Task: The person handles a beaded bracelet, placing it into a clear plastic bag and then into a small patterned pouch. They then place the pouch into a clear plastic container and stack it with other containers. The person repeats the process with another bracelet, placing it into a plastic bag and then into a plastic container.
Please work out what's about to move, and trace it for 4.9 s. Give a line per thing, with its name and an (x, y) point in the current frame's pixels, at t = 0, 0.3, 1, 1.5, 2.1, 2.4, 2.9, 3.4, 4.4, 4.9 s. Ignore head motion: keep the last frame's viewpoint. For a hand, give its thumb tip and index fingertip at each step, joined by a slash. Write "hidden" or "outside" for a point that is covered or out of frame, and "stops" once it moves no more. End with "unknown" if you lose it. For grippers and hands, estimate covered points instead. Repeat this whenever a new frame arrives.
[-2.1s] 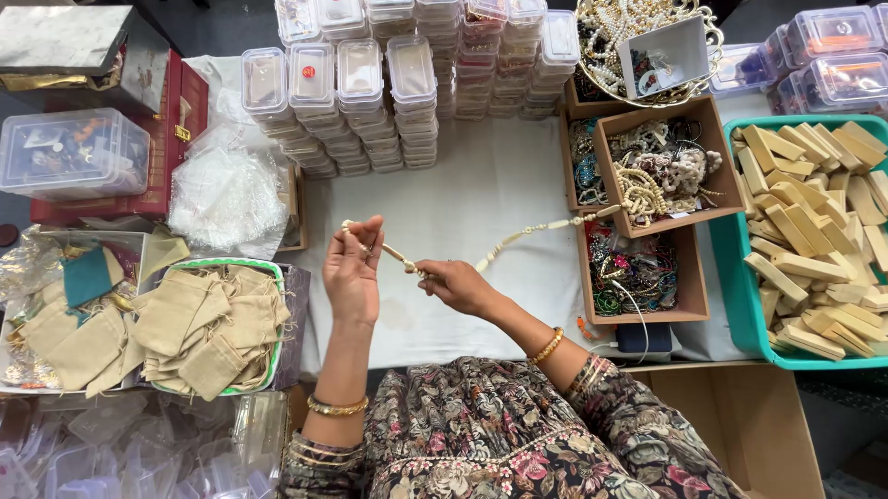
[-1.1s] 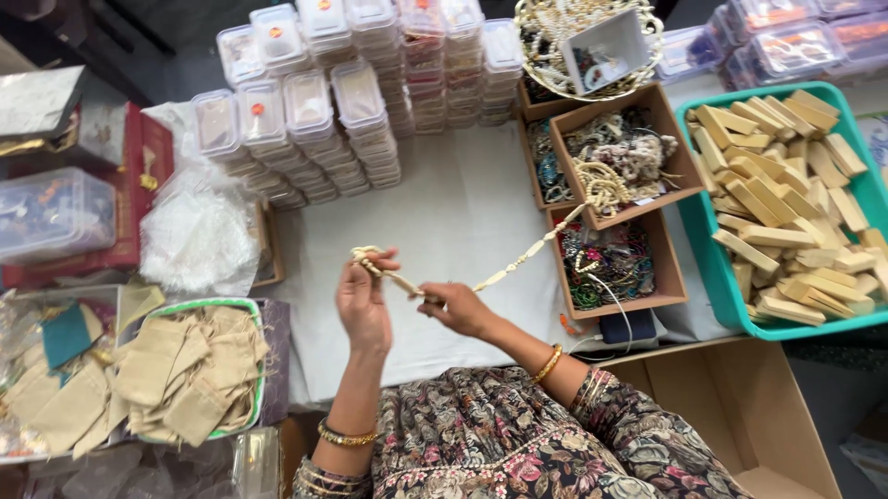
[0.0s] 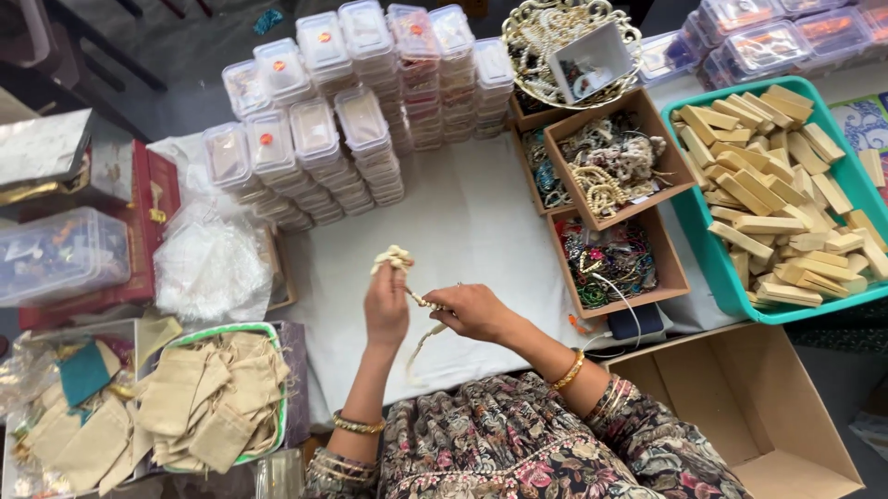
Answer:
cream beaded strand: (402, 274) (417, 307) (382, 287) (424, 286) (440, 299) (436, 305) (434, 313) (443, 308) (447, 301) (449, 315)
left hand: (398, 268)/(407, 262) (392, 293)/(428, 309) (390, 298)/(397, 286) (418, 287)/(433, 293) (446, 304)/(450, 306) (435, 301)/(435, 302) (426, 302)/(430, 301) (435, 295)/(438, 294) (448, 296)/(429, 275) (446, 298)/(441, 286)
right hand: (433, 316)/(428, 300) (422, 291)/(419, 276) (403, 313)/(402, 305) (430, 275)/(414, 271) (439, 313)/(429, 288) (434, 311)/(426, 297) (437, 315)/(428, 301) (452, 292)/(434, 282) (458, 289)/(438, 284) (456, 292)/(439, 294)

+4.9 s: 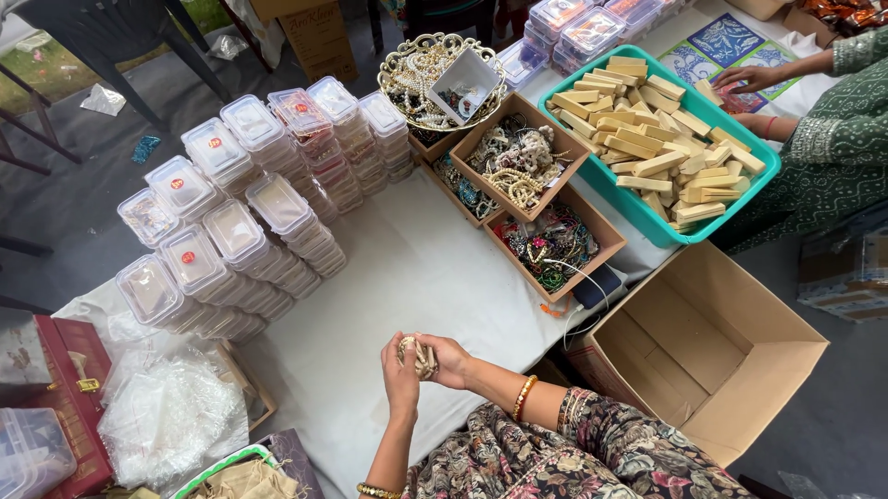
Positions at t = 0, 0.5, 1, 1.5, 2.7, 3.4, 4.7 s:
cream beaded strand: (418, 358) (404, 347) (388, 361) (401, 364) (397, 363) (427, 331) (429, 308)
left hand: (409, 344)/(401, 332) (380, 344)/(376, 327) (371, 354)/(382, 334) (379, 349)/(390, 343) (373, 355)/(371, 350) (421, 325)/(392, 309) (445, 312)/(406, 293)
right hand: (417, 333)/(402, 341) (404, 329)/(388, 328) (387, 370)/(375, 350) (392, 342)/(380, 334) (387, 358)/(373, 351) (426, 308)/(405, 310) (432, 285)/(411, 292)

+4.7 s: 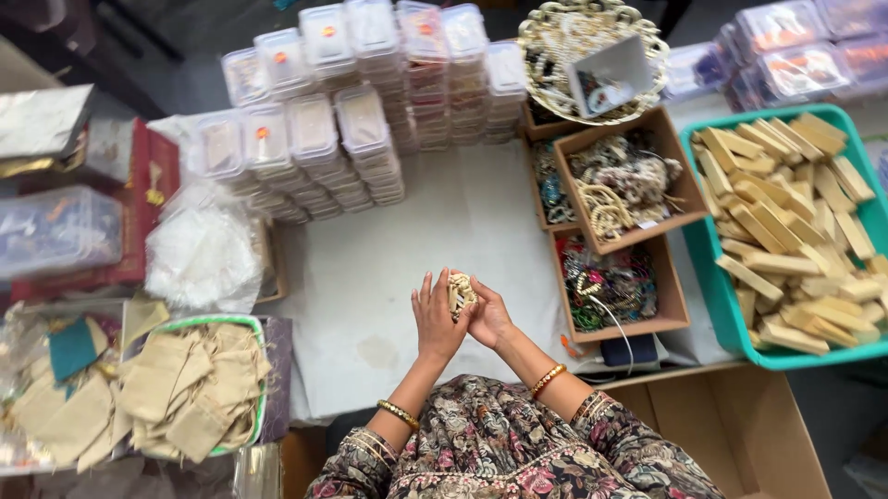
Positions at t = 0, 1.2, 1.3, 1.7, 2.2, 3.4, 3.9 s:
cream beaded strand: (459, 294) (426, 312) (428, 313) (442, 309) (498, 318) (478, 306) (483, 302)
small clear plastic bag: hidden hidden hidden (367, 270) (395, 263) (427, 266) (442, 279)
left hand: (472, 305)/(445, 270) (215, 270)/(217, 269) (219, 273)/(215, 271) (413, 296)/(403, 291) (417, 302)/(413, 290) (453, 293)/(452, 293) (464, 298)/(462, 298)
right hand: (472, 275)/(450, 271) (423, 297)/(416, 289) (425, 296)/(417, 288) (445, 294)/(435, 283) (502, 309)/(494, 293) (480, 308)/(465, 283) (484, 302)/(475, 284)

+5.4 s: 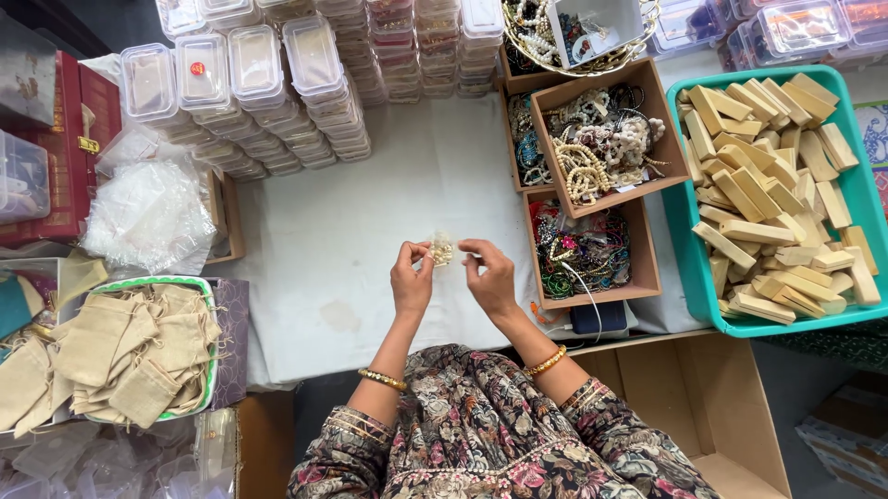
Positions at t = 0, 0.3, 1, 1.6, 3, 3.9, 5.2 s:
cream beaded strand: (440, 252) (418, 251) (413, 259) (413, 259) (414, 266) (422, 277) (427, 247)
small clear plastic bag: (440, 249) (418, 251) (414, 270) (413, 265) (409, 266) (419, 271) (422, 238)
left hand: (428, 253)/(425, 255) (416, 263)/(416, 259) (380, 310)/(406, 285) (397, 288)/(395, 287) (397, 278)/(371, 276) (403, 262)/(409, 252) (394, 239)/(371, 220)
right hand: (466, 256)/(462, 240) (477, 258)/(471, 242) (453, 293)/(431, 284) (440, 293)/(435, 286) (430, 273)/(438, 254) (428, 277)/(423, 260) (434, 249)/(437, 237)

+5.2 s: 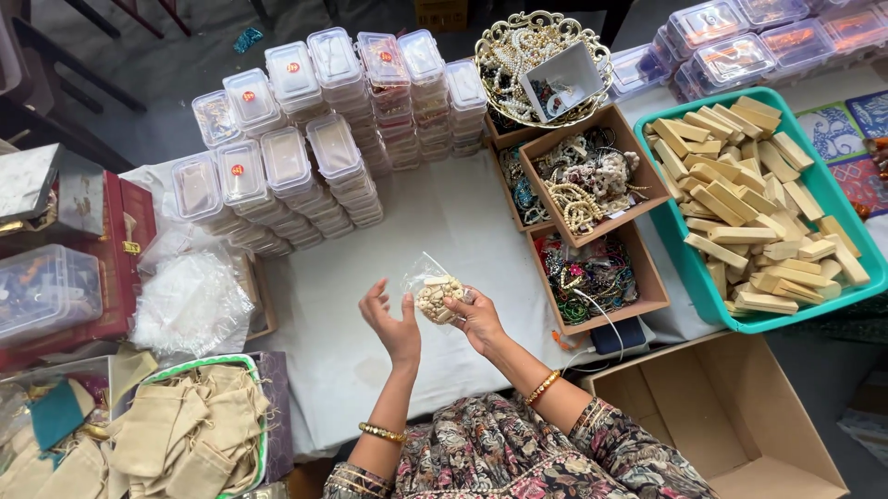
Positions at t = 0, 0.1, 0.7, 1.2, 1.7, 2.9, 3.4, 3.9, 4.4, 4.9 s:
cream beaded strand: (440, 298) (437, 299) (410, 311) (391, 313) (369, 329) (334, 348) (357, 347) (370, 353) (381, 356) (381, 354)
small clear plastic bag: (434, 290) (431, 291) (411, 306) (393, 311) (371, 327) (337, 345) (359, 344) (372, 350) (383, 353) (382, 352)
left hand: (410, 295)/(385, 281) (417, 294)/(398, 275) (406, 299)/(407, 288) (385, 304)/(384, 287) (358, 317)/(365, 308) (255, 413)/(247, 400) outside outside (197, 440)/(176, 428) (155, 447)/(149, 436)
right hand: (447, 299)/(448, 287) (441, 301)/(443, 290) (411, 316)/(415, 300) (394, 315)/(400, 296) (367, 324)/(372, 307) (336, 344)/(334, 330) (359, 342)/(354, 330) (370, 346)/(368, 335) (382, 351)/(381, 337) (380, 350)/(380, 336)

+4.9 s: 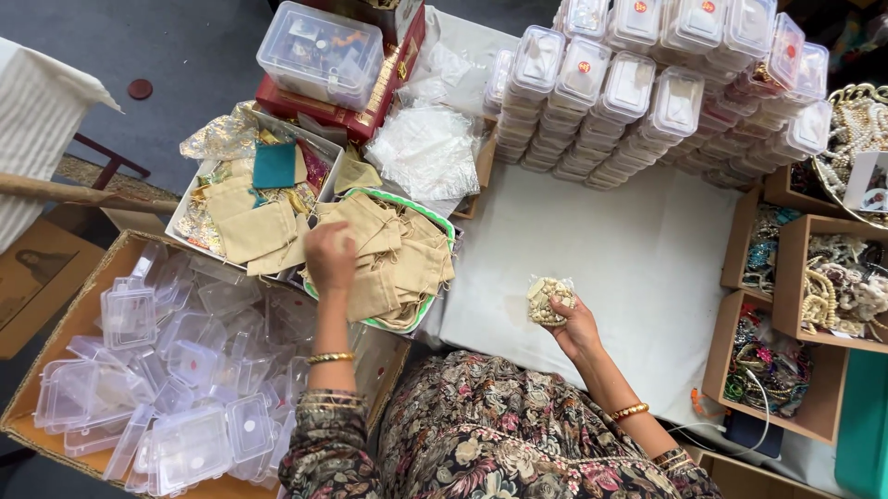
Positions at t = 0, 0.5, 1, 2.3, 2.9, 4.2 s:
cream beaded strand: (551, 301) (542, 296) (558, 304) (617, 335) (603, 316) (604, 301)
small clear plastic bag: (549, 299) (540, 295) (556, 303) (618, 334) (603, 316) (605, 301)
green and gold patterned pouch: hidden hidden (315, 175) (571, 244) (605, 260) (596, 262)
left hand: (345, 238)/(347, 226) (324, 188)/(311, 178) (316, 175)/(306, 177) (556, 282)/(560, 280) (609, 299)/(611, 294) (624, 308)/(626, 300)
right hand: (554, 297)/(553, 285) (545, 291)/(544, 281) (562, 302)/(561, 291) (625, 332)/(620, 322) (604, 317)/(609, 302) (606, 307)/(604, 292)

